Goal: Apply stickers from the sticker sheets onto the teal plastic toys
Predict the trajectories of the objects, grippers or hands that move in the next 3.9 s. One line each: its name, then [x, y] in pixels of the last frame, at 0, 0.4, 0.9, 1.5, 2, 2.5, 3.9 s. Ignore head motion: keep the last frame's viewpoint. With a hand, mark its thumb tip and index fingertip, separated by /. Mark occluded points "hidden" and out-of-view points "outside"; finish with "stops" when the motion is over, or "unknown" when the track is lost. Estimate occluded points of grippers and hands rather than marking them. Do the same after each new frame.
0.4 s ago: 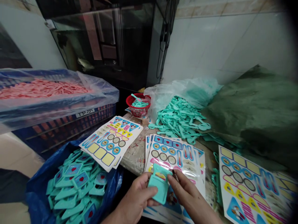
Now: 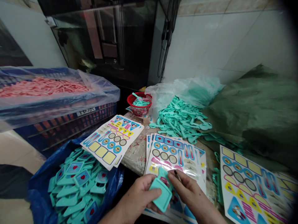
teal plastic toy monitor: [161, 190] [157, 177] [153, 167] [155, 161] [157, 161] [156, 161] [162, 175]
blue sticker with red heart: [159, 139] [159, 139] [159, 139] [159, 139] [159, 139] [163, 136] [162, 168]
left hand: [163, 189]/[167, 183] [150, 177]/[154, 169] [152, 159]/[155, 157] [155, 153]/[157, 149] [157, 153]/[159, 151] [157, 154]/[159, 152] [151, 157]/[167, 158]
right hand: [169, 173]/[168, 181] [163, 186]/[158, 182] [180, 151]/[176, 157] [168, 140]/[167, 142] [167, 142]/[168, 144] [166, 136]/[171, 141] [170, 169]/[174, 176]

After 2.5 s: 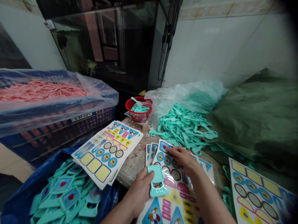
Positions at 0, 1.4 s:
teal plastic toy monitor: [156, 180] [164, 204]
blue sticker with red heart: [164, 147] [164, 193]
colorful sticker sheet: [177, 188] [178, 195]
left hand: [158, 171]/[159, 167] [151, 178]/[170, 179]
right hand: [167, 148]/[173, 154] [173, 195]/[178, 202]

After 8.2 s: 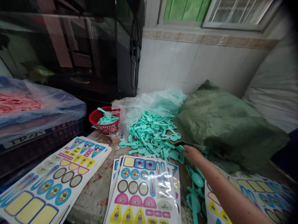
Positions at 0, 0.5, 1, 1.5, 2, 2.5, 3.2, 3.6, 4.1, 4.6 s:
teal plastic toy monitor: [177, 154] [155, 196] [118, 212] [122, 199] [123, 200] [123, 201] [123, 201] [122, 215] outside outside
blue sticker with red heart: [140, 164] [140, 164] [140, 164] [140, 164] [140, 164] [140, 164] [155, 156] [128, 203] [126, 207] [125, 209]
right hand: [180, 149]/[181, 149] [152, 194]/[148, 189] [148, 185]/[143, 182] [147, 163]/[147, 163] [148, 166]/[147, 169] [148, 167]/[147, 169] [156, 164]/[161, 172] [134, 206]/[142, 211] [132, 214]/[141, 216] [132, 216]/[141, 217]

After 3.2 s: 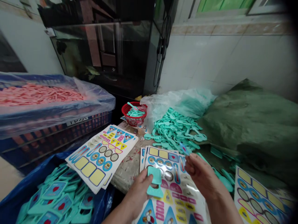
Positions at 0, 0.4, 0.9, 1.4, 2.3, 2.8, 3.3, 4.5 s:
teal plastic toy monitor: [155, 180] [157, 189] [159, 195] [159, 197] [148, 214] hidden hidden hidden
teal plastic toy monitor: hidden [202, 167] [202, 167] [202, 167] [202, 167] [201, 164] [199, 160] [160, 180]
blue sticker with red heart: [185, 149] [159, 182] [159, 184] [159, 185] [150, 207] hidden hidden hidden
left hand: [155, 174]/[157, 170] [147, 172]/[158, 171] [146, 176]/[159, 172] [147, 177]/[159, 176] [150, 203]/[155, 196] unknown
right hand: [188, 155]/[190, 164] [168, 185]/[173, 191] [168, 189]/[173, 194] [167, 190]/[173, 195] [168, 201]/[170, 202] [206, 173]/[202, 164] [206, 158]/[208, 167] [182, 159]/[181, 161]

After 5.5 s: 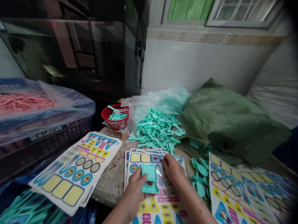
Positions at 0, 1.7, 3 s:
teal plastic toy monitor: [149, 178] [151, 189] outside
blue sticker with red heart: [156, 159] [153, 175] [149, 204]
left hand: [148, 172]/[146, 167] [150, 182]/[156, 176] outside/[155, 195]
right hand: [165, 160]/[163, 161] [161, 180]/[162, 186] [161, 205]/[166, 208]

